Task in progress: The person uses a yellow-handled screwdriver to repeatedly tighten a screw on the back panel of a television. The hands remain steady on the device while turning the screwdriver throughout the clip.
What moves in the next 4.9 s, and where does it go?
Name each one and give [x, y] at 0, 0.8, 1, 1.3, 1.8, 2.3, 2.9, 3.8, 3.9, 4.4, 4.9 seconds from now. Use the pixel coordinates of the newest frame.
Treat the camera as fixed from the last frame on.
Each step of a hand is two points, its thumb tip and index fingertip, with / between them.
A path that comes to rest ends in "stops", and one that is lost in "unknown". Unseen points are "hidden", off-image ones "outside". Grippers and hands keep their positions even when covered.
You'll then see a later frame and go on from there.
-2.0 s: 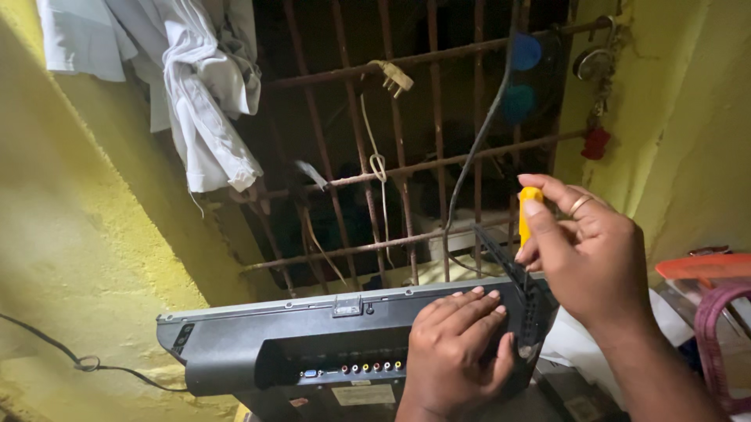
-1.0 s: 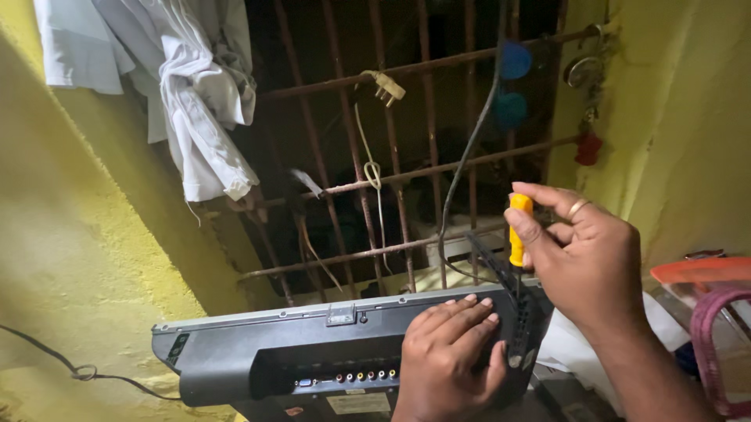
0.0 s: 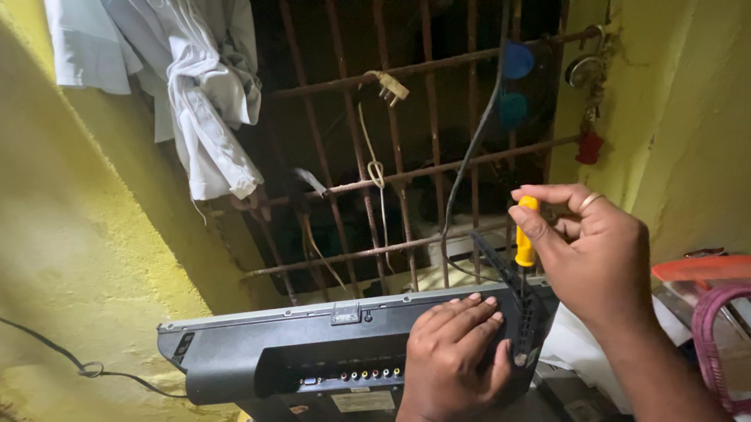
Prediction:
right hand: [519, 213]/[524, 195] [523, 214]/[536, 197] [519, 216]/[533, 199] [526, 214]/[529, 203] [533, 208]/[521, 193] [522, 211]/[530, 192] [516, 214]/[526, 193] [523, 215]/[531, 196] [518, 219]/[528, 188] [535, 211]/[541, 196] [540, 210]/[531, 194]

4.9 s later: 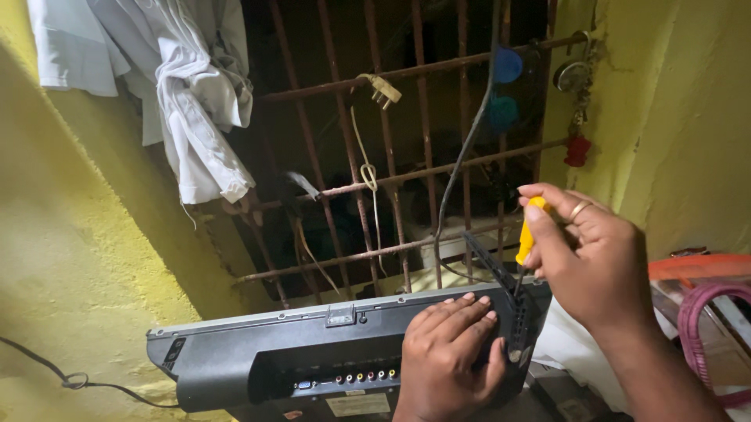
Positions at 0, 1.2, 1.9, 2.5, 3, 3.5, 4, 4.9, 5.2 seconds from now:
right hand: [531, 211]/[522, 196] [522, 220]/[527, 203] [532, 216]/[532, 196] [541, 211]/[521, 198] [522, 217]/[527, 197] [522, 217]/[533, 205] [538, 207]/[524, 194] [525, 213]/[522, 197] [516, 212]/[535, 196]

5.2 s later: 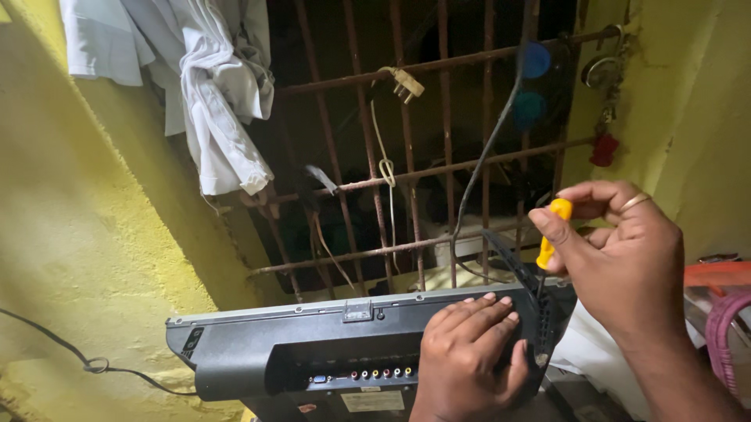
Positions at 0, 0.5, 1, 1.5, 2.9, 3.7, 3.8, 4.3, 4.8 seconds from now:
right hand: [542, 211]/[562, 195] [556, 209]/[553, 188] [555, 216]/[559, 199] [541, 213]/[561, 200] [556, 207]/[556, 196] [548, 214]/[553, 200] [547, 211]/[561, 202] [564, 204]/[548, 195] [552, 211]/[572, 186]

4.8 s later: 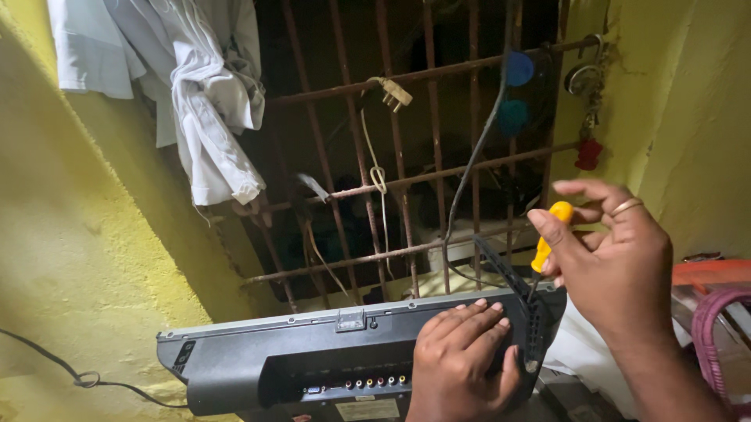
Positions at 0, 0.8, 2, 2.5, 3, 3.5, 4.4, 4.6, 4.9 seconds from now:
right hand: [540, 214]/[559, 189] [531, 220]/[540, 203] [547, 216]/[544, 201] [545, 212]/[542, 199] [527, 220]/[544, 206] [554, 211]/[544, 193] [548, 207]/[536, 192] [535, 215]/[541, 199] [531, 212]/[553, 189]

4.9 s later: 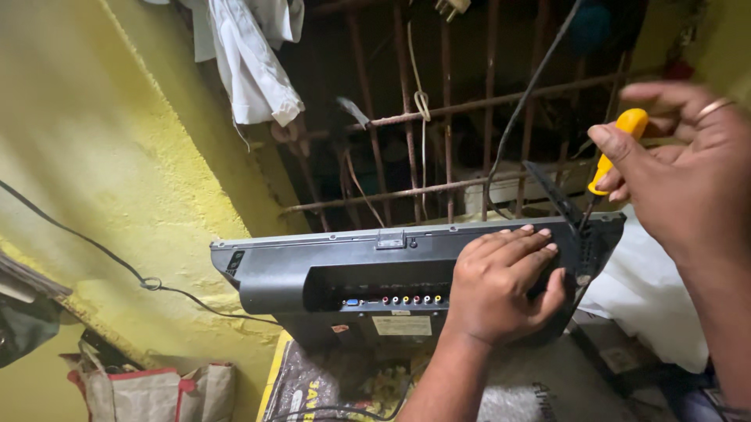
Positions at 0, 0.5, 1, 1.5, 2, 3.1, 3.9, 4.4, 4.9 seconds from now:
right hand: [605, 133]/[636, 106] [604, 128]/[617, 108] [613, 132]/[620, 109] [601, 137]/[631, 117] [634, 122]/[620, 114] [610, 137]/[639, 123] [605, 140]/[624, 117] [623, 137]/[629, 119] [645, 137]/[632, 116]

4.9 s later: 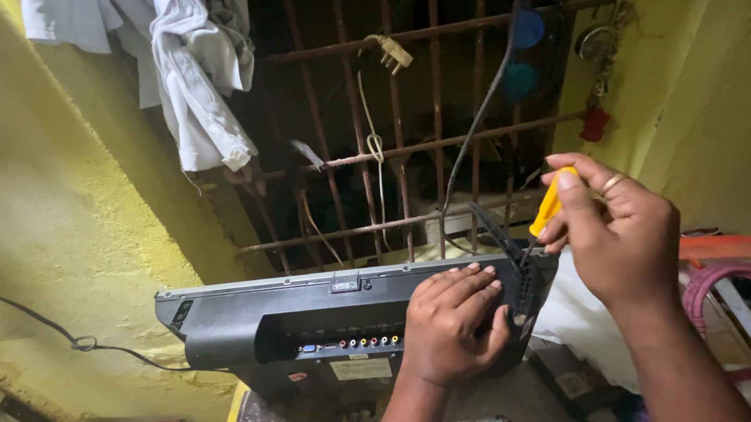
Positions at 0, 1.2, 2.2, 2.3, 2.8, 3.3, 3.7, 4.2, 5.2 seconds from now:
right hand: [562, 179]/[551, 161] [534, 183]/[547, 170] [532, 182]/[550, 157] [535, 181]/[541, 165] [536, 174]/[554, 169] [549, 179]/[540, 160] [538, 185]/[554, 155] [539, 180]/[544, 163] [528, 184]/[552, 170]

